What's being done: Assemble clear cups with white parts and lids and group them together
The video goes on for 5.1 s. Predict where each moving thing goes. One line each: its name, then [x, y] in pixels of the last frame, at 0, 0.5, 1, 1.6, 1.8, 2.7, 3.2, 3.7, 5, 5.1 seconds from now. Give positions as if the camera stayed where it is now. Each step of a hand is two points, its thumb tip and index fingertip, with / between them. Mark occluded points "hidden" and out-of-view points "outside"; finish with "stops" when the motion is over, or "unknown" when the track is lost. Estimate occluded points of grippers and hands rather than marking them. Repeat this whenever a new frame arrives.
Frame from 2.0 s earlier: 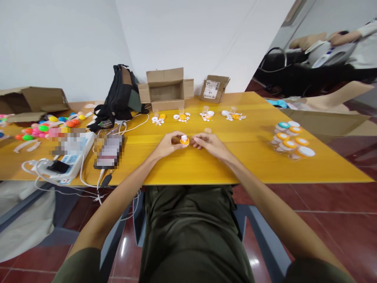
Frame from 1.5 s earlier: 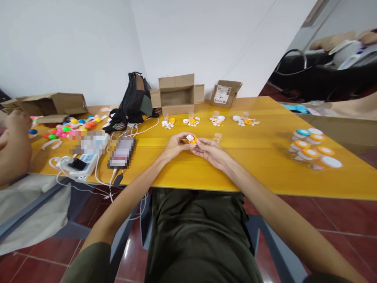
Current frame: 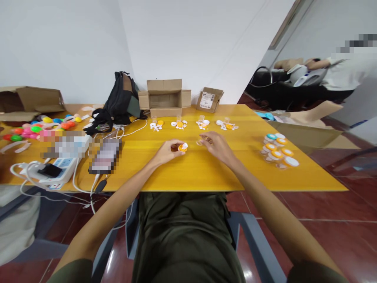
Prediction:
clear plastic cup: [202, 141] [189, 145] stops
right hand: [199, 141]/[195, 139] [187, 146]/[184, 143] [187, 147]/[181, 146] stops

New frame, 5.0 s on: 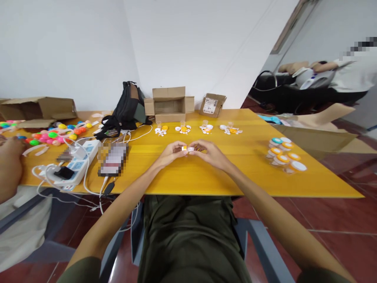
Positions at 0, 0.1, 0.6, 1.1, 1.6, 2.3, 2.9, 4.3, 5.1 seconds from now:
left hand: [190, 153]/[187, 149] [191, 153]/[187, 150] [190, 152]/[188, 151] [191, 154]/[188, 149] [190, 155]/[187, 148] [187, 146]/[185, 152] [190, 154]/[187, 147] stops
right hand: [189, 152]/[188, 150] [190, 153]/[188, 151] [189, 152]/[187, 151] [187, 147]/[190, 154] [185, 144]/[193, 156] [188, 153]/[185, 150] [187, 147]/[190, 155] [188, 144]/[193, 158] [182, 150]/[184, 148]

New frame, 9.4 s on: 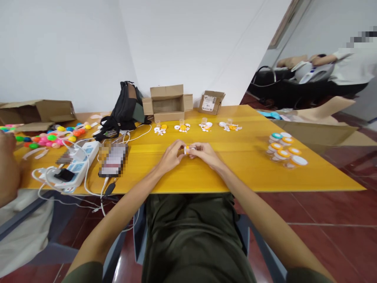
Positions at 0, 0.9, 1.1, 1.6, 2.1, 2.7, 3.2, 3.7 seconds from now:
orange and white lid assembly: [187, 150] [187, 149] [187, 150] [186, 149] [187, 149] [191, 149] [310, 130] [313, 146]
clear plastic cup: [192, 150] [192, 149] [192, 150] [192, 149] [192, 149] [194, 149] [282, 140] [299, 152]
left hand: [183, 154]/[186, 150] [187, 154]/[187, 149] [186, 154]/[187, 150] [189, 156]/[186, 146] [191, 154]/[187, 150] [186, 152]/[183, 145] [184, 151]/[180, 144] [184, 152]/[183, 148]
right hand: [183, 153]/[186, 153] [183, 151]/[185, 151] [184, 150]/[187, 155] [182, 152]/[186, 151] [183, 153]/[186, 152] [180, 155]/[183, 145] [267, 139]/[270, 128] [294, 142]/[293, 140]

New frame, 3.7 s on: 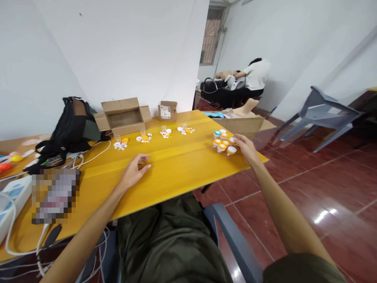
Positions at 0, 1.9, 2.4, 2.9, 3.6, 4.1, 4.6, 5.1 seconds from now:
orange and white lid assembly: [233, 141] hidden [216, 138] stops
clear plastic cup: [232, 145] hidden hidden hidden [217, 142] stops
clear plastic cup: [117, 138] [117, 138] [117, 138] [117, 144] [145, 154] [151, 155] [155, 155] [155, 155]
orange lid: [125, 141] [125, 141] [125, 141] [125, 141] [125, 141] [125, 141] [125, 144] [127, 153]
bunch of small white parts: [122, 147] [122, 147] [122, 147] [122, 147] [122, 147] [122, 147] [122, 150] [128, 160]
left hand: [149, 165]/[148, 161] [155, 166]/[154, 163] [126, 151]/[125, 146] [120, 147]/[124, 141] [146, 152]/[144, 154] [116, 155]/[122, 152] [127, 149]/[128, 143] [131, 154]/[134, 155]

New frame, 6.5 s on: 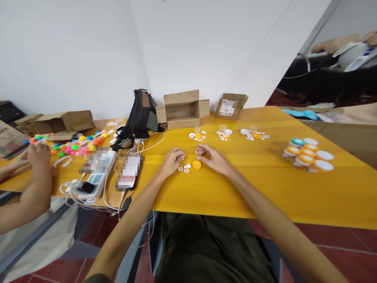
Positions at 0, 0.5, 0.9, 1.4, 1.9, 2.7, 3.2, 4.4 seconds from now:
white round disc: [180, 158] [180, 157] [181, 156] [183, 159] [184, 159] [181, 159] hidden [200, 173]
left hand: [183, 156]/[188, 159] [182, 165]/[186, 158] [181, 161]/[183, 156] [182, 161]/[186, 157] [187, 161]/[186, 153] [180, 161]/[185, 156] [188, 166]/[187, 167] [201, 178]/[202, 171]
right hand: [195, 158]/[193, 149] [194, 162]/[188, 151] [192, 159]/[186, 152] [193, 158]/[188, 153] [188, 157]/[185, 159] [203, 154]/[200, 158] [198, 157]/[195, 160] [208, 175]/[203, 178]

